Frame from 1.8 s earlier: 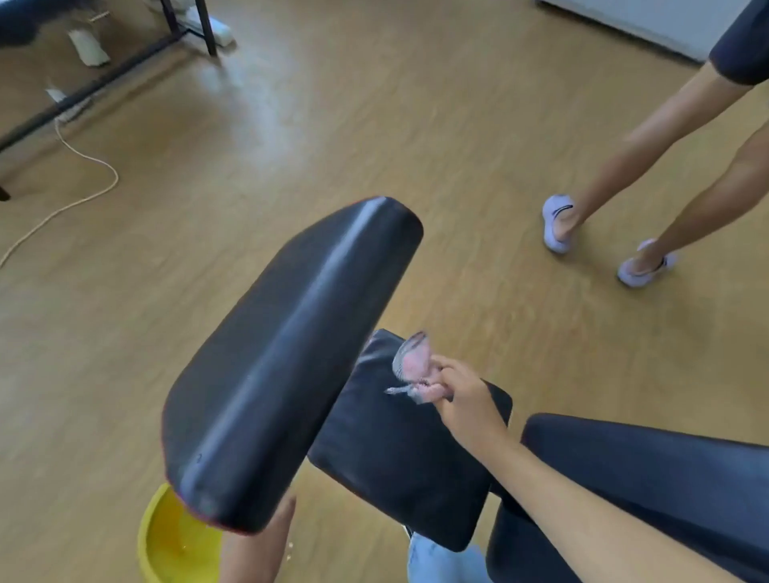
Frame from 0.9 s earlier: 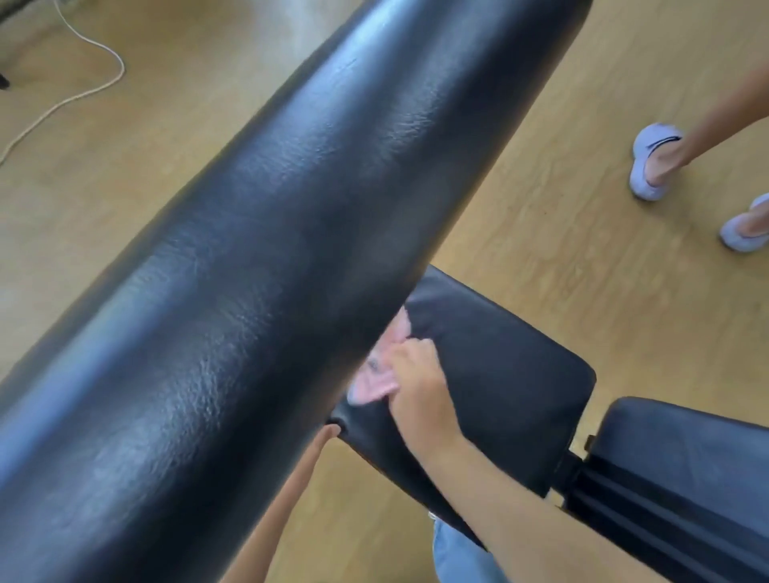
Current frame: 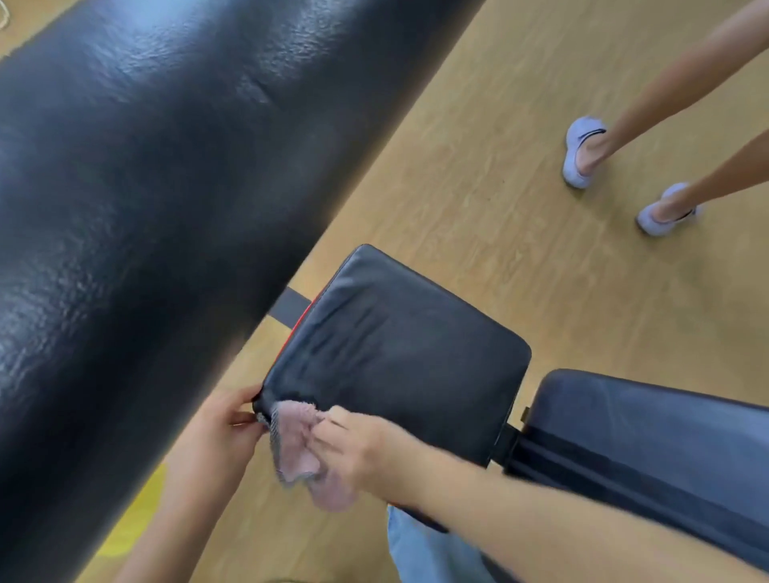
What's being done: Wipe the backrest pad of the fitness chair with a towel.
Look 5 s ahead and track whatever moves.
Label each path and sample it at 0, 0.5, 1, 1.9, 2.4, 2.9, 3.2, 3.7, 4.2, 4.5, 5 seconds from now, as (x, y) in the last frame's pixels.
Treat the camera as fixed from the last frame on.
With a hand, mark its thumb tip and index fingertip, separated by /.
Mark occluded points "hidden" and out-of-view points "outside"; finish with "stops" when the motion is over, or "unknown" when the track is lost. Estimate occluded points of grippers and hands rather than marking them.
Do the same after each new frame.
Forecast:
small pink towel with grey trim: (305, 451) (405, 373) (498, 319) (484, 352) (481, 395) (320, 511) (271, 450) (271, 436) (317, 305) (267, 377) (400, 250)
left hand: (284, 420)/(287, 379) (274, 427)/(274, 406) (269, 423)/(274, 398) (271, 423)/(261, 383) (269, 422)/(262, 382) (272, 428)/(275, 394) (258, 433)/(269, 406) (269, 436)/(261, 426) (283, 404)/(275, 396) (274, 405)/(267, 406) (284, 405)/(275, 405)
right hand: (337, 430)/(334, 450) (448, 357)/(436, 372) (503, 335)/(492, 338) (522, 355)/(506, 357) (524, 400)/(505, 401) (341, 463)/(331, 483) (298, 430)/(296, 440) (293, 399)/(293, 416) (353, 301)/(336, 303) (295, 357)/(290, 368) (412, 252)/(417, 267)

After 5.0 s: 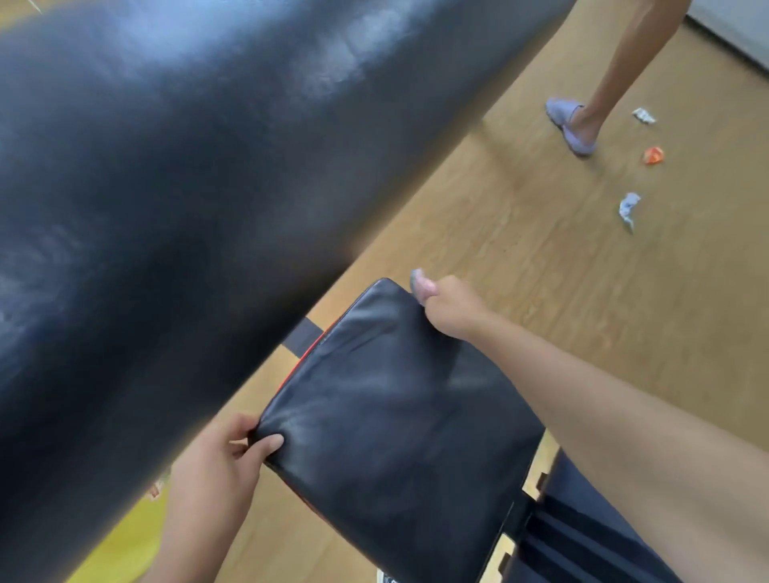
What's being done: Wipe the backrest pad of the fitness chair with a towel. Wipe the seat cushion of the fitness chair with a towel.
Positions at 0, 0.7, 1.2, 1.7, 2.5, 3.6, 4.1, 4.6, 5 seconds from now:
small pink towel with grey trim: (422, 286) (458, 328) (547, 451) outside (504, 539) (272, 478) outside outside outside
left hand: (283, 438)/(274, 436) (284, 433)/(276, 425) (280, 427)/(273, 421) (277, 427)/(265, 422) (276, 432)/(270, 424) (220, 481)/(231, 449) outside outside unknown
right hand: (433, 289)/(438, 304) (491, 350)/(469, 355) (554, 428)/(542, 448) outside/(434, 582) (497, 564)/(496, 575) (313, 457)/(295, 461) outside outside outside

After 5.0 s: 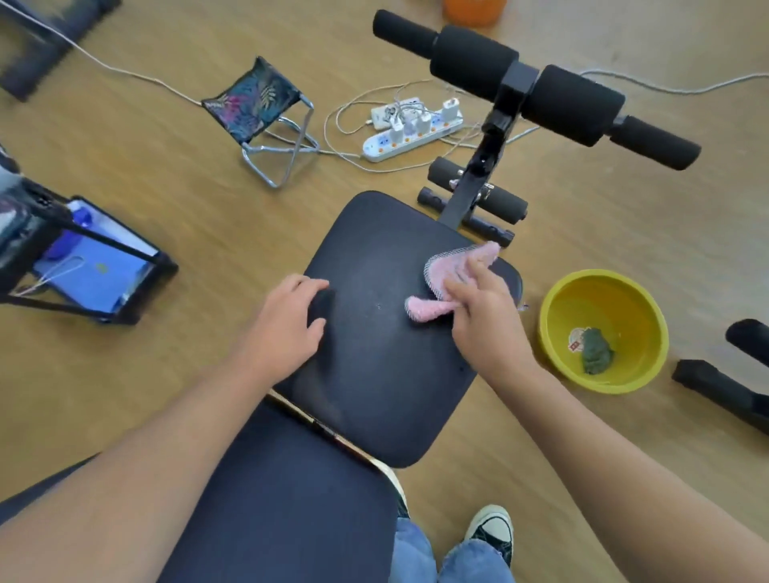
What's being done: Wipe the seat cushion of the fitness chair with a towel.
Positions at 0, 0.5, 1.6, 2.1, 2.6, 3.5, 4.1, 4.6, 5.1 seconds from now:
small pink towel with grey trim: (449, 279) (447, 289) (460, 292) (367, 365) (331, 410) (307, 355) (292, 321) (439, 263) (489, 281)
left hand: (324, 320)/(326, 282) (282, 360)/(280, 340) (280, 354)/(274, 345) (278, 353)/(271, 347) (279, 352)/(276, 343) (268, 349)/(283, 337) (256, 372)/(280, 346) (271, 362)/(285, 345) (273, 365)/(289, 346)
right hand: (464, 309)/(454, 294) (459, 300)/(460, 284) (465, 301)/(456, 297) (377, 370)/(378, 377) (339, 404)/(338, 412) unknown

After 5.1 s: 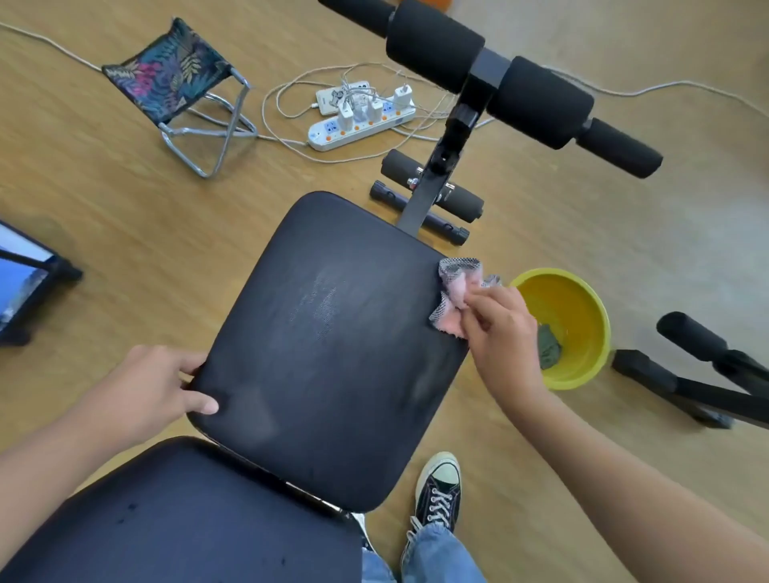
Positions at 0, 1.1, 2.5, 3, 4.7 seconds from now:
small pink towel with grey trim: (459, 296) (259, 225) (491, 330) (478, 315) (488, 325)
left hand: (208, 407)/(229, 382) (213, 402)/(200, 384) (207, 408)/(194, 406) (210, 404)/(201, 404) (214, 403)/(184, 387)
right hand: (473, 306)/(469, 300) (268, 214)/(278, 235) (495, 335)/(487, 355) (479, 326)/(485, 357) (485, 331)/(476, 319)

